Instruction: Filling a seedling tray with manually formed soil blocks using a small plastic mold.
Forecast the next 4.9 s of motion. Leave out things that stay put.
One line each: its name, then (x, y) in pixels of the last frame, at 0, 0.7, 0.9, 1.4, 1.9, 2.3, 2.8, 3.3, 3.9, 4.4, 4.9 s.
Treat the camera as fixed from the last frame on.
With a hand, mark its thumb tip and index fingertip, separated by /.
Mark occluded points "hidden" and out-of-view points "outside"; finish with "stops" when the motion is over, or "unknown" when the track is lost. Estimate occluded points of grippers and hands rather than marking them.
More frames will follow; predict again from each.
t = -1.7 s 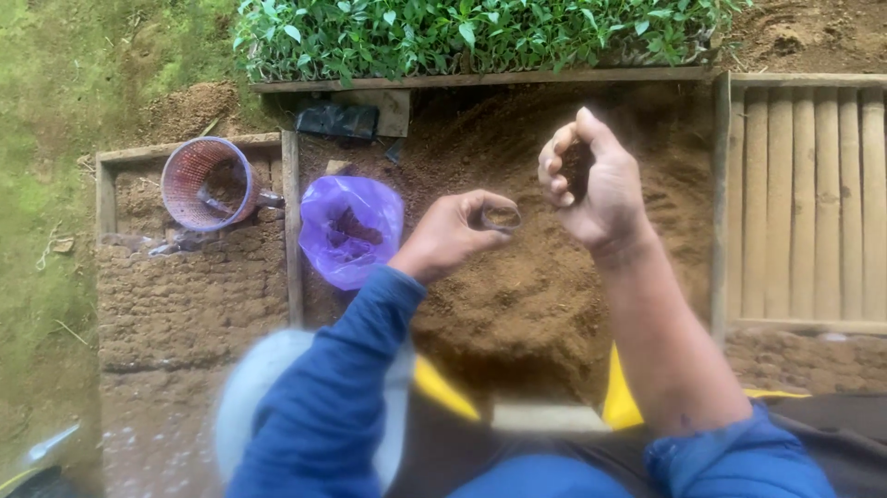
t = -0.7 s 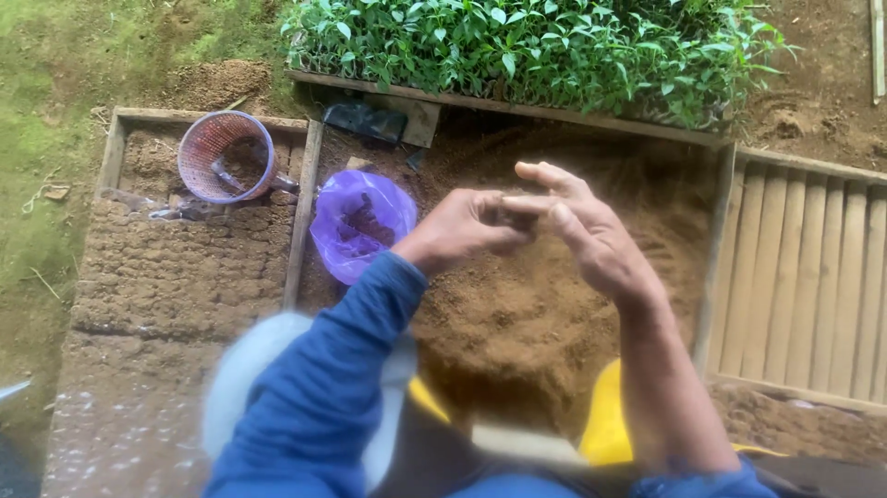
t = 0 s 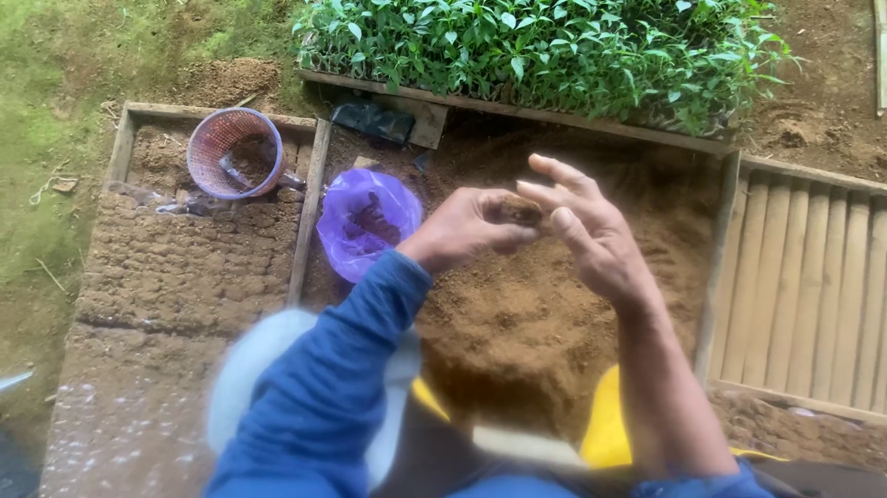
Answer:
small clear plastic seedling sleeve with soil: (517, 212) (512, 219) (511, 220) (510, 220) (504, 219) (520, 219) (496, 221) (512, 208) (516, 218) (536, 225) (557, 224)
left hand: (541, 238)/(541, 217) (542, 239)/(544, 217) (539, 232)/(541, 218) (544, 231)/(545, 217) (536, 232)/(537, 218) (543, 250)/(546, 221) (522, 245)/(524, 233) (528, 241)/(528, 193) (536, 253)/(539, 192) (549, 252)/(550, 207) (560, 248)/(559, 216)
right hand: (553, 214)/(518, 188) (523, 243)/(506, 203) (517, 247)/(506, 203) (523, 248)/(508, 205) (524, 243)/(511, 202) (551, 241)/(519, 201) (519, 250)/(503, 220) (535, 231)/(531, 189) (532, 240)/(521, 213) (555, 248)/(545, 217) (588, 223)/(572, 204)

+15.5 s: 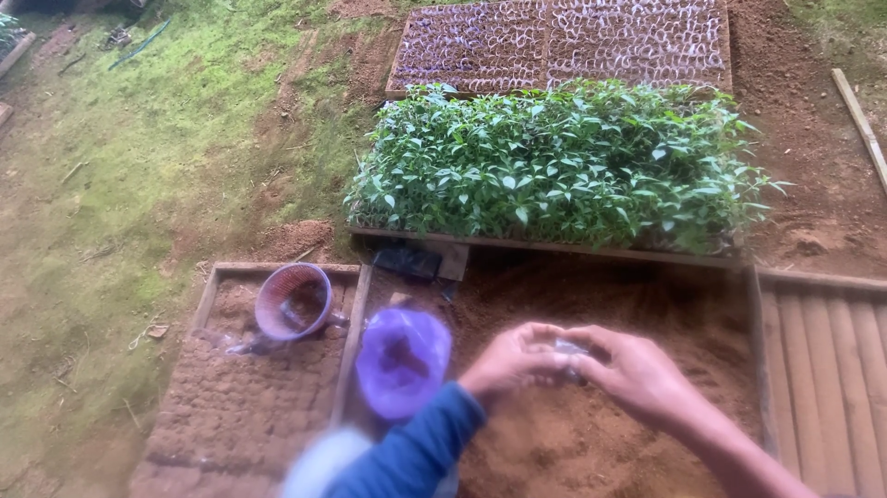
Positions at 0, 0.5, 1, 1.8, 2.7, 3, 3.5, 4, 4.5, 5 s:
left hand: (567, 363)/(563, 336) (568, 363)/(564, 335) (568, 363)/(564, 337) (568, 364)/(564, 336) (567, 361)/(563, 336) (567, 360)/(562, 335) (562, 354)/(561, 335) (553, 344)/(559, 334) stops
right hand: (568, 361)/(558, 334) (566, 362)/(559, 334) (567, 362)/(559, 334) (567, 361)/(558, 334) (566, 361)/(560, 335) (566, 360)/(560, 334) (567, 353)/(558, 333) (558, 372)/(546, 328) (563, 375)/(543, 344) (573, 365)/(548, 340)

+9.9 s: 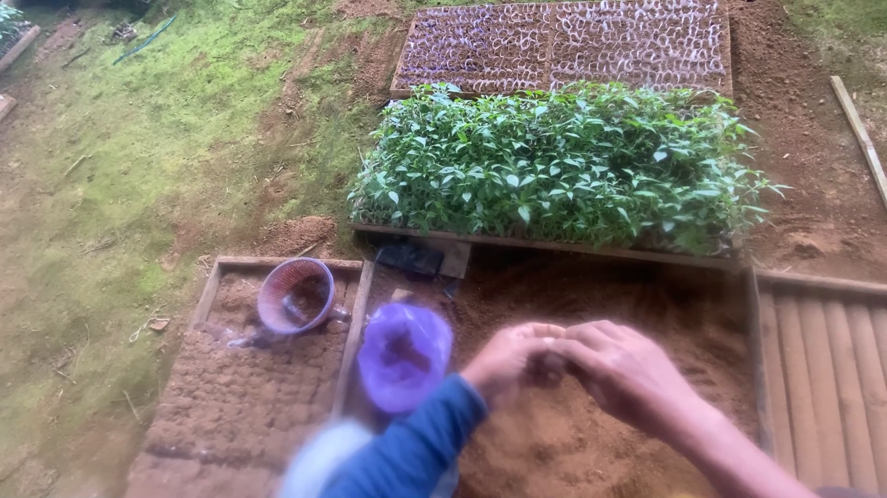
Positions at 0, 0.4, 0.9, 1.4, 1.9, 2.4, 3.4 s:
small clear plastic seedling sleeve with soil: (549, 364) (549, 365) (549, 363) (550, 364) (886, 427) outside outside
left hand: (561, 346)/(566, 340) (560, 345)/(564, 340) (561, 345)/(561, 337) (564, 345)/(563, 338) (554, 370)/(566, 361) (502, 325)/(522, 322) (460, 353)/(471, 346)
right hand: (561, 368)/(548, 346) (564, 370)/(551, 347) (562, 369)/(550, 349) (564, 367)/(548, 348) outside outside outside

